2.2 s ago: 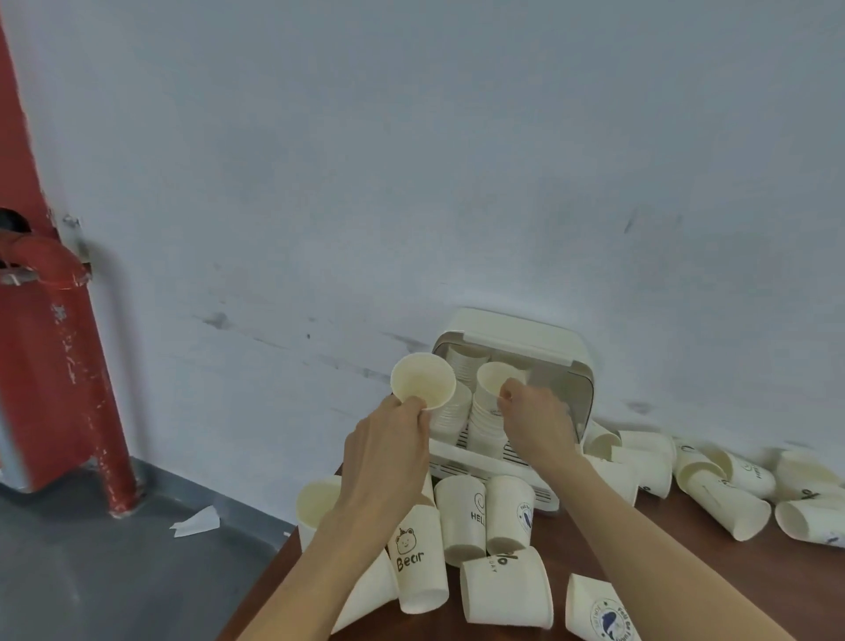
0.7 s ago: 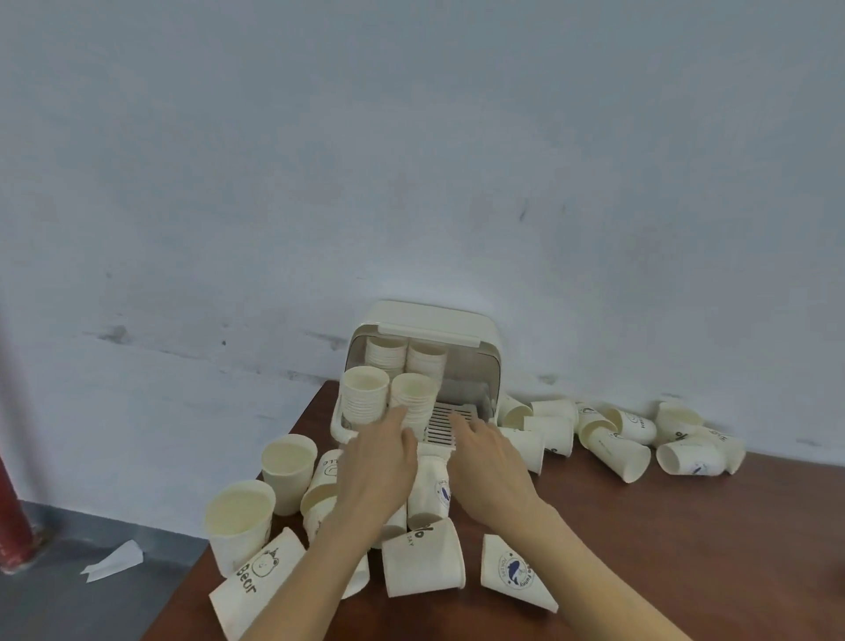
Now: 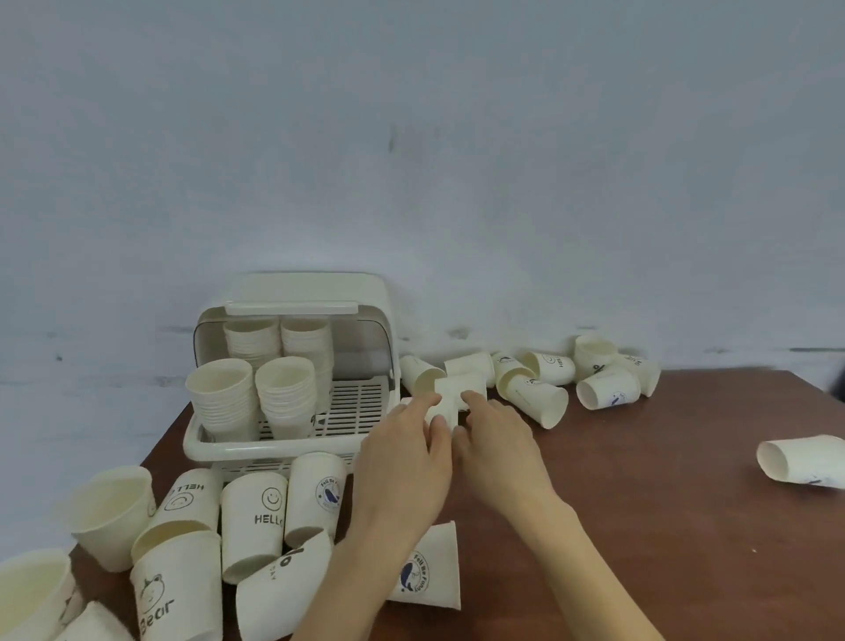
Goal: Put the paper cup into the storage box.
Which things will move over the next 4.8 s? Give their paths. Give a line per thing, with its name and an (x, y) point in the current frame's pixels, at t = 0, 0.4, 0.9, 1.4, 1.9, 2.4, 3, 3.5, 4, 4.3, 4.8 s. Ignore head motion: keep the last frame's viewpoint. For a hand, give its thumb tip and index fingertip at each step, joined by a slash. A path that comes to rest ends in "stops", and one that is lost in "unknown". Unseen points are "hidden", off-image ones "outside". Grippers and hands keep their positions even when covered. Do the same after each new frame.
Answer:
white printed paper cup: (440, 412) (433, 410) (425, 407) (463, 417) (445, 408) (335, 350) (184, 328) (202, 347) (212, 359) (218, 369) (213, 375)
white paper cup with black print: (537, 399) (537, 399) (537, 399) (537, 398) (533, 396) (480, 341) (280, 340) (285, 363) (282, 369) (274, 368) (281, 372)
left hand: (438, 409)/(444, 382) (467, 394)/(473, 392) (442, 423)/(452, 412) (454, 429)/(462, 431) (438, 411)/(444, 415) (329, 349)/(342, 354) (163, 351)/(183, 338) (180, 365)/(195, 357) (190, 370)/(198, 356) (212, 371)/(211, 353) (243, 347)/(249, 330)
right hand: (462, 420)/(460, 400) (522, 404)/(520, 400) (545, 420)/(561, 414) (542, 421)/(540, 421) (548, 389)/(546, 381) (484, 339)/(473, 335) (277, 349)/(271, 349) (292, 382)/(282, 382) (286, 390)/(275, 368) (278, 383)/(268, 353) (309, 381)/(297, 350)

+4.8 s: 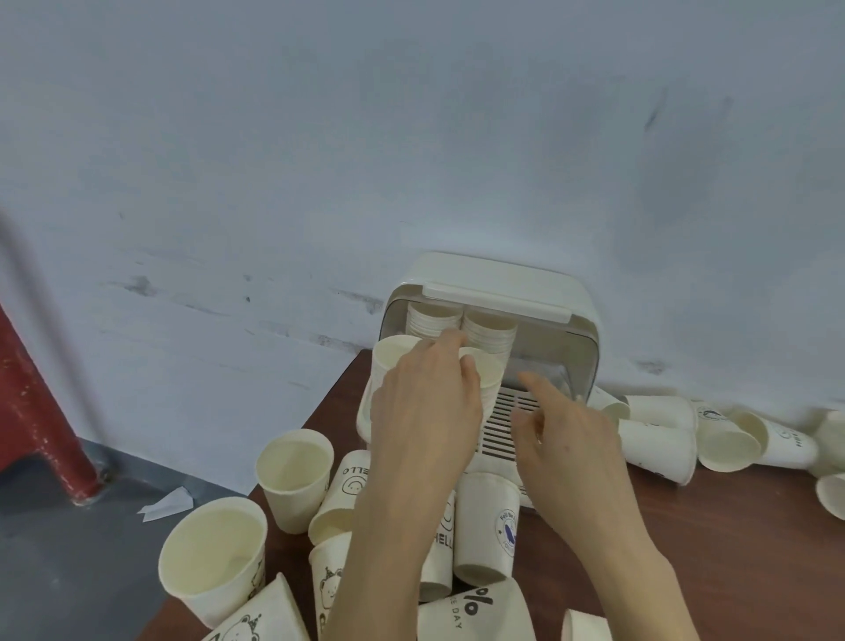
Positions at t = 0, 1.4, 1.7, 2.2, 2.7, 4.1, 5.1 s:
paper cup with percent sign: (475, 615) (475, 615) (446, 634) outside (486, 564) (408, 323) (405, 354)
paper cup with blue whale logo: (585, 628) (585, 628) outside (650, 617) (552, 418) (468, 368) (468, 369)
left hand: (466, 343)/(467, 323) outside/(565, 624) outside outside (506, 620)/(484, 606) (407, 329)/(404, 346) (576, 487)/(571, 474)
right hand: (522, 399)/(511, 357) outside outside outside (596, 446)/(585, 474) (498, 414)/(485, 393) (649, 542)/(635, 502)

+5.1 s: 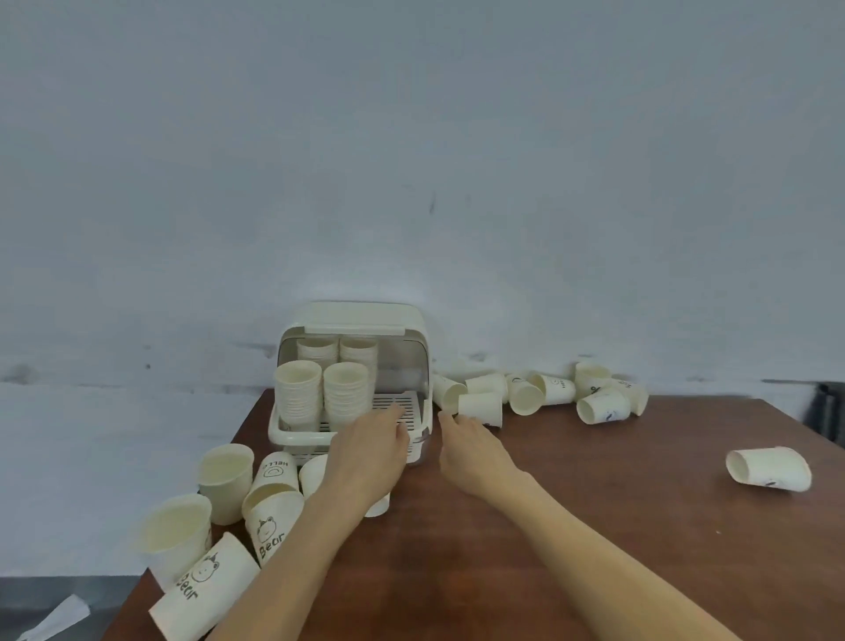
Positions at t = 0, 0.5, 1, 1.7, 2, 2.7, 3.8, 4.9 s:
paper cup with percent sign: (481, 408) (481, 408) (481, 408) (504, 397) (501, 401) (476, 375) (336, 384) (280, 332)
paper cup with smiley print: (524, 394) (524, 394) (524, 394) (524, 394) (525, 390) (521, 391) (383, 348) (348, 370)
left hand: (400, 417)/(402, 415) (516, 435)/(518, 429) (497, 429)/(507, 419) (493, 418)/(505, 406) (505, 404)/(503, 409) (478, 376)/(476, 384) (338, 389)/(344, 398) (276, 339)/(281, 355)
right hand: (450, 442)/(444, 426) (561, 455)/(556, 435) (588, 456)/(583, 436) (550, 434)/(542, 416) (521, 414)/(519, 419) (529, 402)/(524, 406) (391, 352)/(384, 350) (376, 413)/(359, 400)

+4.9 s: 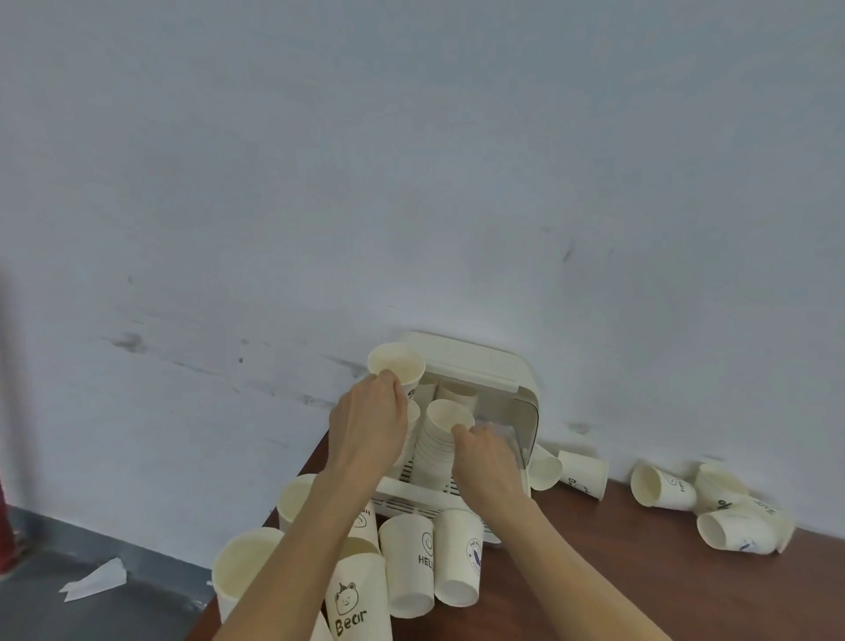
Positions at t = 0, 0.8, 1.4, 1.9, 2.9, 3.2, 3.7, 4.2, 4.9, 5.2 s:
paper cup with percent sign: (396, 367) (397, 411) stops
paper cup with blue logo: (737, 531) (737, 531) (737, 531) (737, 531) (737, 531) (737, 531) (737, 531) (737, 531) (723, 520) (710, 524)
left hand: (395, 376)/(393, 394) (397, 419)/(396, 425) (493, 483)/(490, 439) (685, 579)/(667, 528) outside outside outside (823, 612)/(805, 592) (769, 545)/(784, 524) (766, 544)/(771, 546)
right hand: (476, 479)/(463, 462) (467, 465)/(458, 414) (529, 534)/(520, 467) (699, 591)/(682, 540) outside outside outside outside outside outside

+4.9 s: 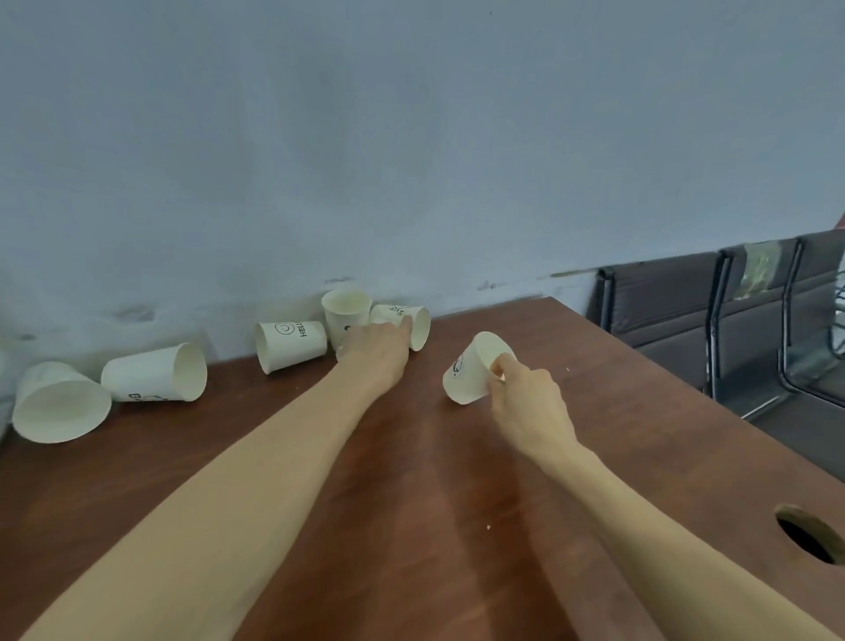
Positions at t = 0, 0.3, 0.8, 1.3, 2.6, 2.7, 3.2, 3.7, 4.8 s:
paper cup with blue logo: (351, 346) (327, 361) (189, 430) outside hidden hidden outside outside outside
paper cup with blue logo: (477, 367) (459, 385) (364, 426) (52, 572) outside outside outside outside hidden
left hand: (385, 353)/(402, 321) (371, 357)/(383, 354) (265, 435)/(286, 409) outside unknown
right hand: (502, 377)/(500, 374) (489, 394)/(482, 387) (385, 436)/(384, 437) outside outside outside outside outside outside

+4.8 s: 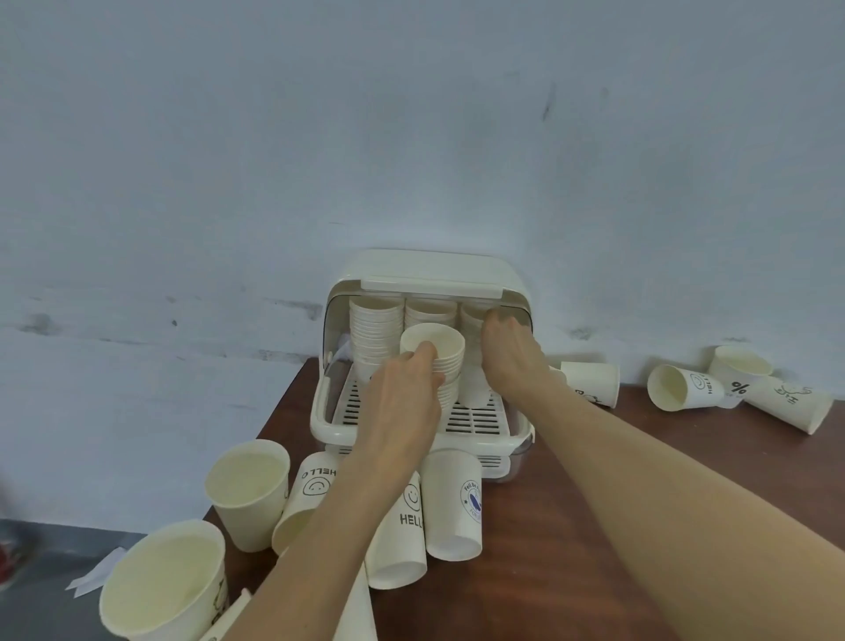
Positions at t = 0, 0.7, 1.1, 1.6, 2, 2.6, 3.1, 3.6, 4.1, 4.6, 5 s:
paper cup with blue logo: (432, 342) (493, 342) stops
stack of white paper cups: (437, 370) (496, 369) (489, 373) stops
stack of white paper cups: (475, 350) (483, 316) stops
tall white paper cup: (165, 585) (165, 585) (165, 585) (165, 585) (165, 585) (165, 585) (165, 585) (193, 573) (149, 593) (153, 542) (221, 535)
paper cup with Bear drawing: (230, 620) (230, 620) (230, 620) (230, 620) (230, 620) (230, 620) (230, 620) (230, 620) outside (308, 540) (409, 377)
left hand: (438, 360)/(428, 365) (493, 363)/(489, 357) (512, 376)/(506, 324) (586, 538)/(565, 464) outside unknown
right hand: (507, 348)/(497, 325) (545, 385)/(543, 364) (575, 407)/(563, 381) (648, 550)/(620, 485) outside outside outside/(323, 594) (259, 615)/(259, 563) outside (309, 522)/(337, 550) (414, 366)/(418, 380)

